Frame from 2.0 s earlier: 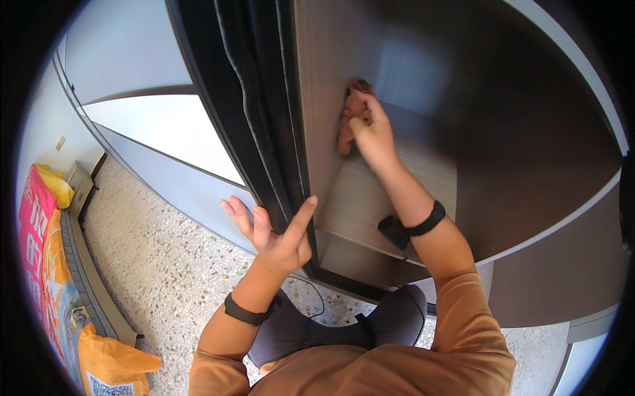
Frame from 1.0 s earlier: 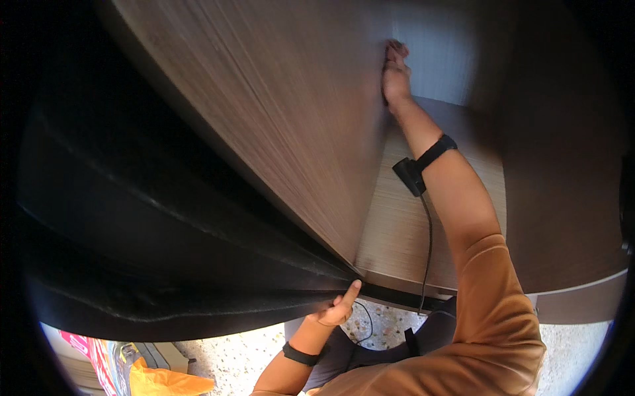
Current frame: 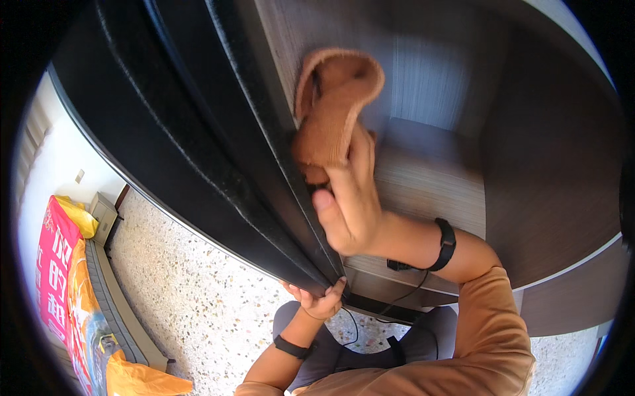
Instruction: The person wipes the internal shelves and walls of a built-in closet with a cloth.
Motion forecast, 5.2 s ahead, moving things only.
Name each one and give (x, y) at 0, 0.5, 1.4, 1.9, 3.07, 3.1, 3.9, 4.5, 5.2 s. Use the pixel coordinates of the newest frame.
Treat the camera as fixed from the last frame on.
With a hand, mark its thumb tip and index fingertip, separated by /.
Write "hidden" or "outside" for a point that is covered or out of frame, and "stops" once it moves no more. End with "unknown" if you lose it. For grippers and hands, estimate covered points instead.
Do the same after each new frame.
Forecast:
brown cleaning cloth: (332, 109) (385, 10) (383, 233) (358, 244) (385, 247) (379, 245) (459, 268) (460, 265) (404, 256)
left hand: (325, 287)/(343, 280) (328, 290)/(342, 287) (327, 279)/(331, 279) (324, 280)/(333, 278) (320, 282)/(327, 281) (320, 282)/(327, 282) (379, 285)/(390, 274) (401, 257)/(401, 240) (388, 275)/(393, 254)
right hand: (313, 198)/(309, 143) (379, 19)/(381, 12) (383, 269)/(385, 248) (360, 273)/(359, 250) (383, 279)/(385, 258) (376, 277)/(378, 256) (459, 292)/(458, 275) (460, 294)/(458, 273) (397, 287)/(402, 267)

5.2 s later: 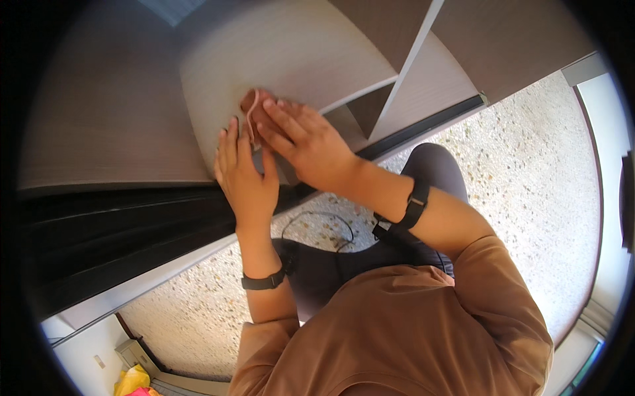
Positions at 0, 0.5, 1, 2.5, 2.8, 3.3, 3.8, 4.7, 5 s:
brown cleaning cloth: (257, 112) hidden hidden (591, 122) hidden hidden hidden hidden hidden
left hand: (266, 146)/(248, 122) (266, 141)/(240, 128) (265, 148)/(248, 144) (601, 107)/(582, 123) unknown

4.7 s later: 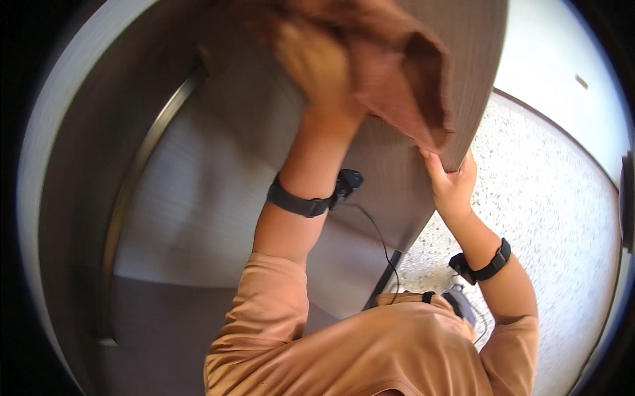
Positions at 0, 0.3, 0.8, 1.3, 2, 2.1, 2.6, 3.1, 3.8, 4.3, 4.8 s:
brown cleaning cloth: (397, 69) (482, 62) (405, 124) (292, 136) (204, 103) (205, 101) (212, 112) (232, 98) (223, 98) (238, 100) (362, 183)
left hand: (351, 20)/(294, 2) (482, 72)/(433, 18) (398, 124)/(344, 103) (281, 129)/(286, 126) (186, 73)/(195, 69) (189, 69)/(198, 65) (203, 105)/(199, 89) (212, 94)/(192, 74) (199, 49)/(192, 50) (241, 54)/(224, 49) (342, 166)/(339, 157)
right hand: (422, 150)/(435, 133) (409, 156)/(418, 136) (394, 174)/(396, 140) (405, 169)/(411, 148) (421, 165)/(430, 143) (420, 165)/(430, 141) (420, 165)/(427, 144) (411, 164)/(418, 155) (407, 164)/(415, 155) (412, 160)/(424, 152) (411, 162)/(418, 152)

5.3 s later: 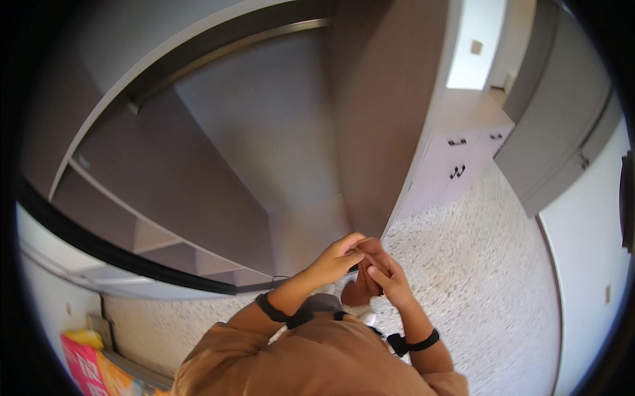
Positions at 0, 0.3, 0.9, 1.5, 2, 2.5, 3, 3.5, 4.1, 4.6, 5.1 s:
brown cleaning cloth: (364, 272) (338, 279) (286, 234) (354, 74) (330, 23) (329, 29) (325, 26) (186, 65) (150, 87) (189, 129) (167, 112)
left hand: (364, 253)/(371, 244) (323, 264)/(327, 256) (159, 247)/(148, 237) (179, 219)/(176, 217) (170, 224)/(165, 222) (169, 227)/(161, 227) (175, 225)/(170, 225) (179, 225)/(176, 226) (185, 224)/(181, 224) (186, 220)/(183, 218) (182, 222)/(182, 223)
right hand: (370, 270)/(365, 254) (350, 280)/(346, 278) (300, 217)/(300, 215) (366, 49)/(369, 45) (330, 13)/outside (331, 37)/(317, 12) (319, 24)/(317, 13) (186, 72)/(183, 66) (153, 94)/(147, 84) (187, 122)/(188, 118) (160, 103)/(159, 95)

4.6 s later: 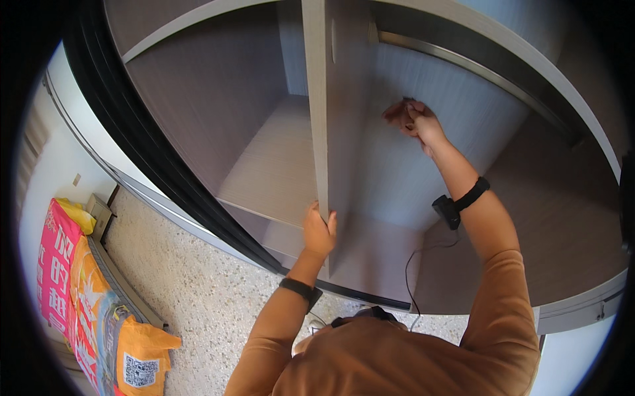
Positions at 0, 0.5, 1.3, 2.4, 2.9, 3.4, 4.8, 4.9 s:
brown cleaning cloth: (402, 115) (377, 71) (380, 5) (378, 18) (379, 31) (357, 37) (338, 118) (334, 118)
left hand: (333, 212)/(326, 205) (332, 214)/(325, 213) (325, 213)/(307, 214) (322, 214)/(304, 216) (321, 213)/(305, 215) (330, 212)/(313, 210) (301, 230)/(304, 224) (295, 230)/(298, 224)
right hand: (408, 107)/(405, 101) (376, 56)/(375, 43) (382, 10)/(377, 1) (380, 28)/(375, 7) (361, 49)/(360, 20) (360, 26)/(365, 6) (320, 167)/(332, 128) (316, 173)/(329, 134)

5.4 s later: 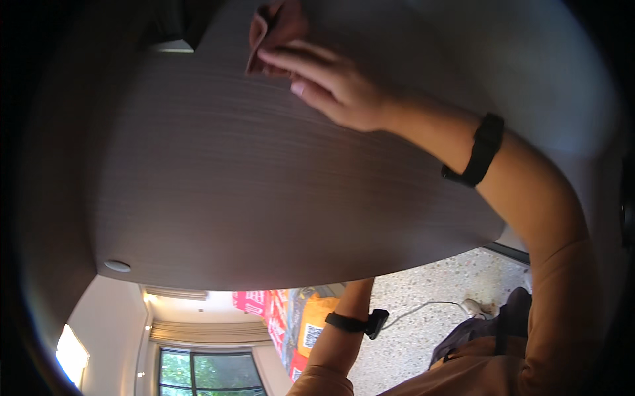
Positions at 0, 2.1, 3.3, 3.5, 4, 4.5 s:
brown cleaning cloth: (276, 35) hidden hidden hidden (386, 213) (348, 236)
left hand: (362, 228)/(370, 219) (365, 224)/(368, 212) (363, 223)/(366, 208) (363, 224)/(364, 210) (358, 227)/(359, 212) (367, 276)/(355, 250)
right hand: (287, 89)/(259, 61) (401, 36)/(404, 13) (416, 45)/(420, 31) (434, 40)/(442, 30) (383, 256)/(371, 236) (389, 256)/(382, 267)

